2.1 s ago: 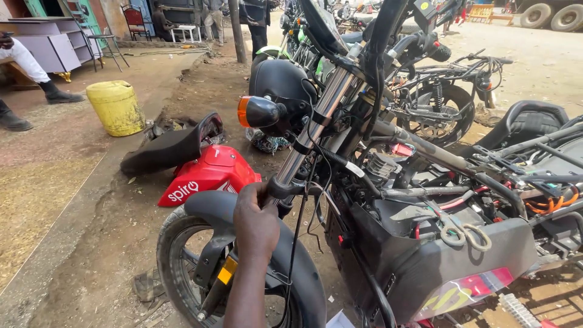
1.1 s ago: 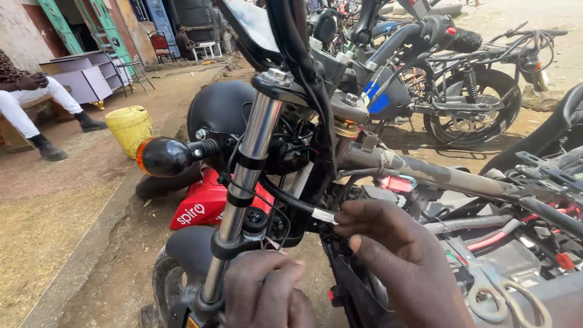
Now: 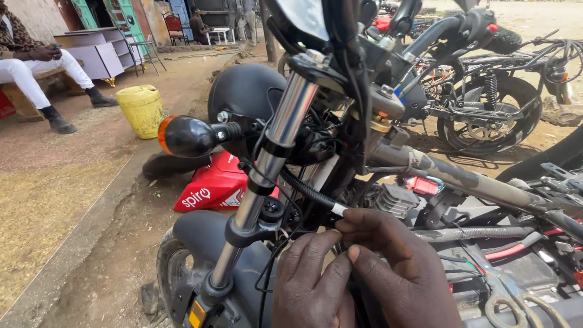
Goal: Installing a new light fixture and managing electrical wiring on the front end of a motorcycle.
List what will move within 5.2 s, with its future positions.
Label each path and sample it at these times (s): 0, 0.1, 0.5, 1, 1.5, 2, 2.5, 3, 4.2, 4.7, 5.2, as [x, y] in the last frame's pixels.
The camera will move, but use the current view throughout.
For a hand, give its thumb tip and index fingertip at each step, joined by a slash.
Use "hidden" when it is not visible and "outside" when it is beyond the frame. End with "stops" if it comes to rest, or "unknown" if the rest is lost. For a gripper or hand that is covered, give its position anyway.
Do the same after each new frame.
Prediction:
left hand: [335, 276]/[350, 254] [329, 280]/[343, 260] [286, 271]/[304, 260] [280, 282]/[299, 279] [305, 292]/[333, 287] [245, 260]/[262, 258] outside outside outside outside outside
right hand: [350, 249]/[346, 218] [348, 255]/[344, 222] [362, 281]/[361, 243] [445, 110]/[428, 98] [418, 66]/[390, 81] [425, 90]/[417, 93] outside outside outside outside outside

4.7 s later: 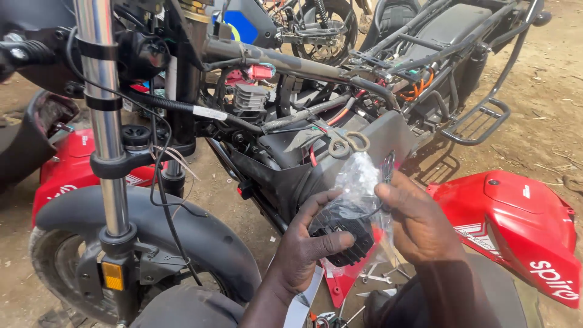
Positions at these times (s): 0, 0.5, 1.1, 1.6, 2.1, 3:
black LED spotlight with cable: [342, 235] [300, 237] [309, 245] [319, 221] [390, 210] [424, 230]
crumpled clear plastic wrapping bag: [357, 196] [324, 207] [317, 190] [290, 178] [314, 207] [362, 299]
left hand: [347, 237]/[339, 196] [260, 207]/[287, 191] [269, 206]/[299, 200] [305, 221]/[306, 180] [310, 230]/[308, 197] [344, 287]/[348, 272]
right hand: [376, 195]/[362, 167] [364, 210]/[351, 199] [332, 223]/[340, 226] [317, 248]/[331, 180] [432, 210]/[378, 155] [414, 241]/[402, 151]

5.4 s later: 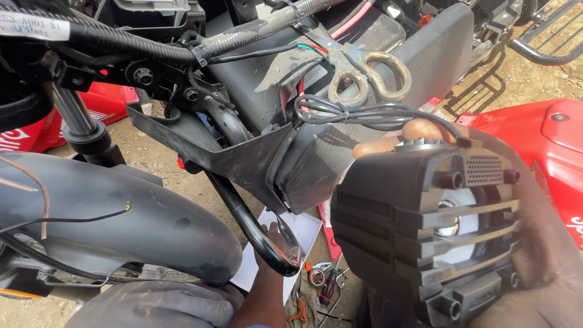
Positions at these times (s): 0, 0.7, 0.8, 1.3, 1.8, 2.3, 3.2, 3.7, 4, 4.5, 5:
black LED spotlight with cable: [428, 232] outside outside outside outside outside outside outside outside outside outside
crumpled clear plastic wrapping bag: hidden hidden hidden [286, 268] outside outside outside hidden hidden hidden hidden
small clear zip bag of mounting hardware: [288, 239] [288, 239] [288, 239] [288, 239] hidden hidden hidden hidden hidden [281, 232] [259, 260]
left hand: [286, 232]/[281, 237] [289, 233]/[291, 234] [289, 235]/[293, 235] [269, 249]/[279, 247] [156, 317]/[172, 308] outside/[216, 270] outside/[27, 274] outside/[139, 271] outside/[164, 263] outside/[117, 253] outside/[125, 277]
right hand: outside/[562, 134] outside/[318, 250] outside/[309, 249] outside/[302, 235] outside/[346, 267] outside/[245, 272] outside [297, 253]/[291, 240] [290, 253]/[284, 243] [270, 292]/[266, 282] outside/[207, 326]

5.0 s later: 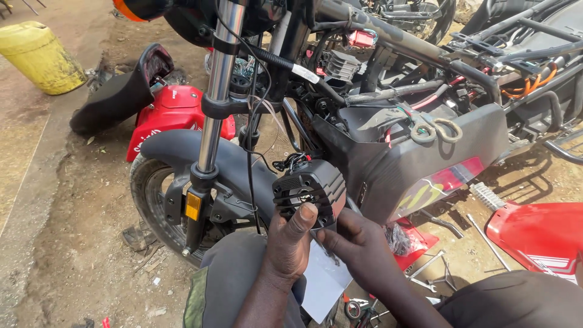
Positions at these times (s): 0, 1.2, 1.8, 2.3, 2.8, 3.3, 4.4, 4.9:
black LED spotlight with cable: [310, 193] [300, 199] [341, 258] outside outside stops
small clear zip bag of mounting hardware: [330, 244] [360, 230] [405, 220] [450, 274] [399, 316] [370, 294] [368, 302] [352, 317]
left hand: [312, 207]/[314, 175] [284, 200]/[290, 172] [320, 247]/[348, 213] outside [368, 314]/[373, 295] [347, 283]/[331, 263] [355, 302]/[342, 312] [346, 280]/[316, 311]
right hand: [320, 235]/[323, 236] [348, 225]/[373, 221] [433, 198]/[442, 200] [486, 244]/[510, 254] [423, 286]/[423, 262] [381, 269]/[397, 287] [366, 294]/[368, 279] outside/[355, 314]

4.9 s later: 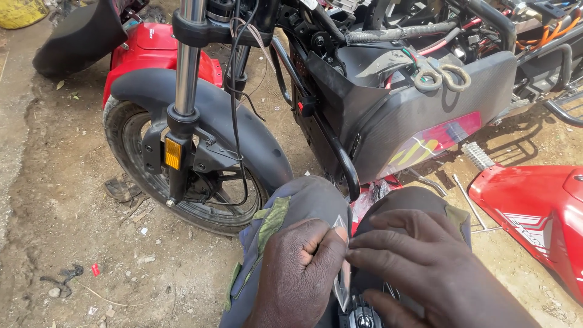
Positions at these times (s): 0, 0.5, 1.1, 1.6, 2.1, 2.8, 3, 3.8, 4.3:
small clear zip bag of mounting hardware: [342, 264] [349, 266] [372, 263] [386, 223] [383, 227] [372, 234] [370, 226] [373, 224] [368, 221]
left hand: [337, 229]/[305, 258] [350, 226]/[307, 252] [367, 239]/[335, 270] [335, 227]/[357, 223] [344, 237]/[345, 214] [339, 237]/[343, 233] [325, 229]/[330, 226] [351, 247]/[347, 240] [336, 233]/[334, 226]
right hand: [362, 295]/[346, 261] [359, 285]/[352, 268] [356, 285]/[367, 280] [391, 238]/[370, 203] [366, 250]/[359, 202] [365, 257]/[349, 232] [372, 254]/[353, 226] [366, 245]/[368, 233] [399, 256]/[373, 239]

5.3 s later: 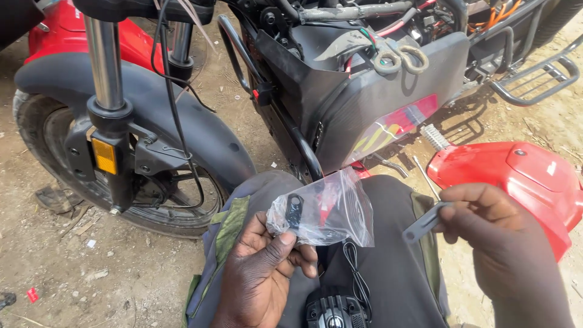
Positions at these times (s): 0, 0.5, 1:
small clear zip bag of mounting hardware: [323, 212] [340, 220] [349, 234]
flat slotted metal bracket: [426, 222] [401, 238] hidden
left hand: [291, 236]/[291, 226] [305, 238]/[306, 226] [313, 251]/[316, 236]
right hand: [444, 212]/[442, 196] [427, 244]/[409, 229] [348, 264]/[335, 255]

